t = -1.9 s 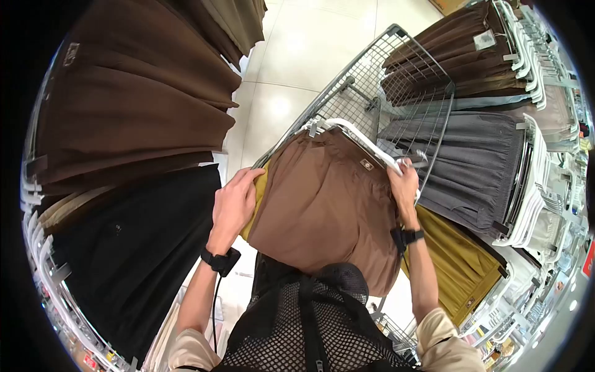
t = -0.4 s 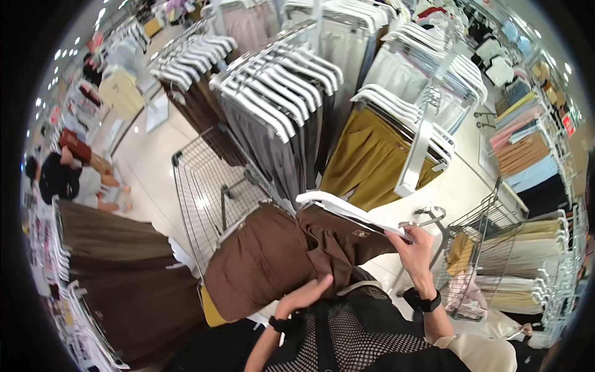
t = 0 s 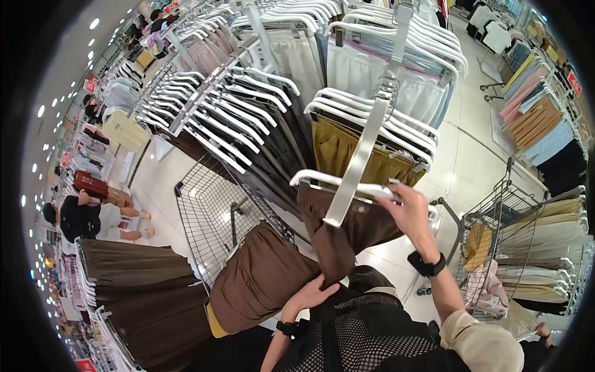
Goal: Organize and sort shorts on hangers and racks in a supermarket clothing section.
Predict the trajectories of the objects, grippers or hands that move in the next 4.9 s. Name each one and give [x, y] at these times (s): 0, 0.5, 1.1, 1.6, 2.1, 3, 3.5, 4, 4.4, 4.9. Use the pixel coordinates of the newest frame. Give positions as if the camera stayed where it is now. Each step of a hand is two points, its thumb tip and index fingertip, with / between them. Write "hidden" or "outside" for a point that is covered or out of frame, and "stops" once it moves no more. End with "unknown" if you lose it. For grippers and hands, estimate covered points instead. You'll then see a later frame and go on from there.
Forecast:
brown shorts on white hanger: [346, 226] [349, 176] [346, 168] stops
brown shorts on white hanger: [258, 276] [258, 276] [258, 276] [258, 276] [258, 276] [290, 282] [256, 279] [232, 295] [273, 278] [331, 259]
left hand: [339, 287]/[333, 272] [323, 286]/[320, 275] [266, 288]/[267, 279] [206, 307]/[197, 300] [204, 306]/[201, 302] [205, 303]/[201, 298] [206, 305]/[202, 301] [205, 296]/[187, 283] [263, 326]/[271, 318] [354, 311]/[344, 291]
right hand: [379, 199]/[389, 192] [372, 143]/[378, 135] [331, 235]/[328, 230] [279, 261]/[282, 242] [242, 246]/[242, 235] [247, 235]/[253, 229] [227, 236]/[229, 232] [203, 265]/[202, 262] [273, 269]/[283, 269] [378, 238]/[389, 237]

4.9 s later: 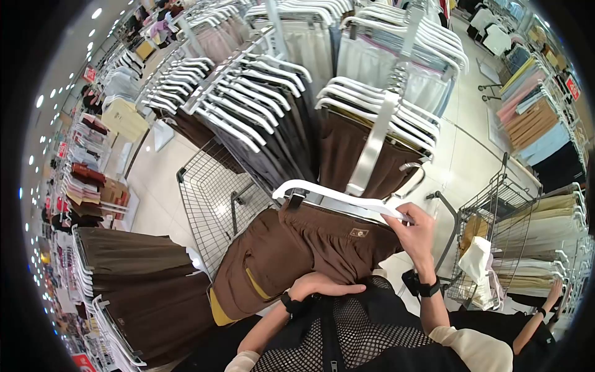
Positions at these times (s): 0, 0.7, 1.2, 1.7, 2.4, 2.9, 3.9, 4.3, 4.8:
brown shorts on white hanger: [337, 242] [352, 177] [347, 159] stops
brown shorts on white hanger: [253, 265] [253, 265] [253, 265] [253, 265] [253, 265] [290, 269] [257, 264] [237, 274] [269, 331]
left hand: [363, 289]/[350, 271] [348, 268]/[344, 254] [311, 266]/[311, 254] [231, 286]/[228, 277] [207, 299]/[199, 295] [205, 296]/[201, 293] [204, 299]/[201, 296] [201, 294]/[189, 288] [258, 299]/[264, 277]
right hand: [387, 215]/[397, 214] [382, 139]/[390, 138] [375, 177]/[376, 172] [308, 251]/[308, 236] [249, 234]/[251, 226] [252, 220]/[256, 214] [224, 224]/[228, 219] [230, 248]/[228, 244] [270, 312]/[275, 299]

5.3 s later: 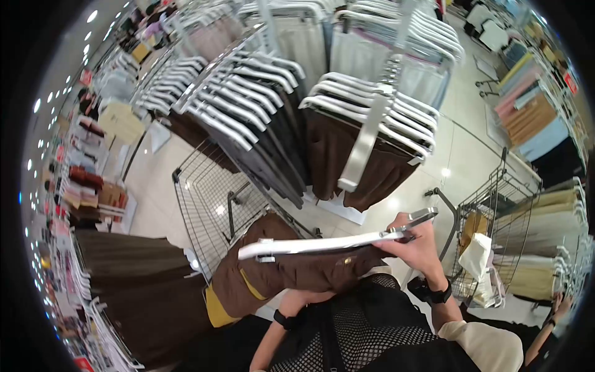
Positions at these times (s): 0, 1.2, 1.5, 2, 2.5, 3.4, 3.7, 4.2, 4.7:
brown shorts on white hanger: [321, 270] [341, 161] stops
brown shorts on white hanger: [249, 274] [249, 274] [249, 274] [249, 274] [269, 261] [287, 266] [270, 262] [228, 268] [266, 259]
left hand: [338, 284]/[334, 274] [302, 274]/[301, 262] [236, 287]/[234, 279] [207, 306]/[200, 300] [203, 303]/[199, 299] [207, 304]/[207, 302] [206, 303]/[205, 301] [206, 299]/[191, 294] [257, 293]/[263, 276]
right hand: [373, 244]/[383, 236] [330, 228]/[328, 222] [291, 254]/[287, 241] [276, 243]/[273, 228] [243, 224]/[245, 217] [246, 230]/[252, 224] [230, 223]/[235, 217] [200, 238]/[203, 236] [257, 265]/[265, 266]

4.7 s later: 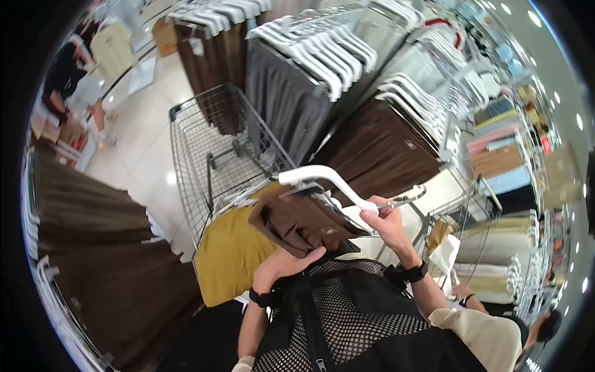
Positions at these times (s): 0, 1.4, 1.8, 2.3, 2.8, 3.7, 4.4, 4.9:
brown shorts on white hanger: [302, 221] [383, 160] [374, 156] stops
mustard shorts on white hanger: [237, 251] [237, 251] [237, 251] [237, 251] [237, 251] [276, 251] [241, 239] [256, 258]
left hand: [321, 252]/[317, 235] [366, 245]/[359, 232] [317, 241]/[313, 230] [208, 277]/[194, 270] [197, 268]/[192, 266] [194, 265]/[191, 264] [194, 269]/[188, 263] [220, 256]/[205, 239]
right hand: [357, 211]/[361, 214] [448, 149]/[449, 144] [385, 185]/[382, 182] [317, 208]/[318, 194] [307, 194]/[303, 181] [253, 192]/[256, 188] [251, 191]/[257, 188] [322, 253]/[331, 244]

